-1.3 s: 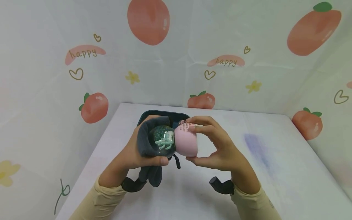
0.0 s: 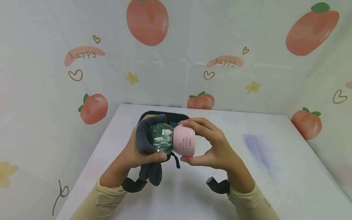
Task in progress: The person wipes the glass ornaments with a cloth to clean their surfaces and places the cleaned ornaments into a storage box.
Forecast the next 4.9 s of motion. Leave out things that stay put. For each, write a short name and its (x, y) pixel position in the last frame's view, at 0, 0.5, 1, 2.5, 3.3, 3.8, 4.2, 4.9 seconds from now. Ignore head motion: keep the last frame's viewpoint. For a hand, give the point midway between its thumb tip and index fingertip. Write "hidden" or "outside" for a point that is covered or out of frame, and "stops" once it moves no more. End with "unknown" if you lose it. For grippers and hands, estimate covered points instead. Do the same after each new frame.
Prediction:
snow globe with pink base: (171, 139) (175, 138) (189, 128) (204, 124) (193, 131) (179, 140) (177, 142) (172, 136)
dark grey cleaning cloth: (146, 144) (148, 143) (152, 139) (157, 140) (158, 140) (153, 142) (151, 144) (146, 138)
left hand: (164, 136) (165, 134) (159, 131) (163, 132) (167, 131) (166, 132) (164, 133) (155, 125)
right hand: (180, 142) (181, 142) (195, 134) (204, 120) (195, 131) (180, 144) (177, 147) (176, 140)

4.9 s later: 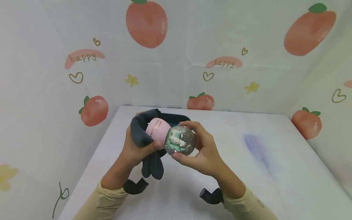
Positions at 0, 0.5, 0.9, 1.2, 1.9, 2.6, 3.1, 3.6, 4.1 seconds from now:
snow globe with pink base: (171, 137) (172, 144) (173, 145) (174, 144) (173, 141) (174, 143) (176, 139) (176, 142) (174, 143)
dark grey cleaning cloth: (145, 140) (145, 144) (145, 147) (145, 149) (145, 147) (145, 149) (148, 147) (147, 149) (145, 149)
right hand: (175, 141) (179, 148) (180, 148) (181, 139) (181, 133) (180, 147) (180, 133) (179, 143) (176, 147)

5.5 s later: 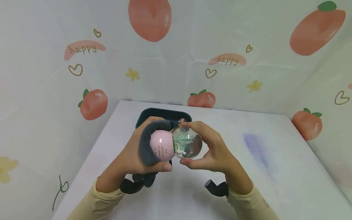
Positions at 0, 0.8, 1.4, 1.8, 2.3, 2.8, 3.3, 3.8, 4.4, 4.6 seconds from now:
left hand: (169, 146) (166, 139) (169, 143) (168, 143) (166, 138) stops
right hand: (179, 143) (179, 142) (180, 141) (178, 142) (175, 145) (182, 132) (180, 139) (177, 147) (182, 137) (178, 138)

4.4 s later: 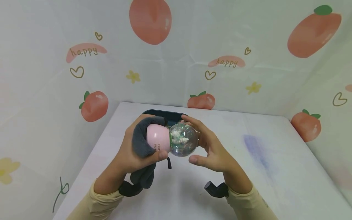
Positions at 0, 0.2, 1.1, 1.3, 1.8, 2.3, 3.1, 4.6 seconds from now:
snow globe with pink base: (172, 139) (175, 140) (174, 141) (174, 141) (178, 143) (176, 142) (186, 121) (156, 117)
dark grey cleaning cloth: (142, 148) (144, 148) (143, 149) (143, 149) (147, 150) (145, 149) (136, 131) (134, 132)
left hand: (164, 137) (166, 138) (166, 137) (165, 137) (169, 140) (168, 139) (142, 119) (142, 119)
right hand: (182, 137) (179, 138) (178, 147) (179, 147) (178, 143) (176, 148) (193, 124) (149, 116)

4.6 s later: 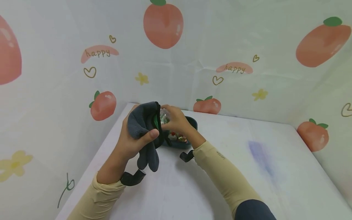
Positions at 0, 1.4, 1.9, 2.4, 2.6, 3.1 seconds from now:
dark grey cleaning cloth: (146, 130) (147, 131) (158, 135) (171, 142) (176, 148) (183, 159)
left hand: (154, 118) (158, 120) (170, 127) (183, 138) (187, 144) (188, 157)
right hand: (157, 117) (154, 120) (170, 120) (191, 125) (198, 128) (205, 134)

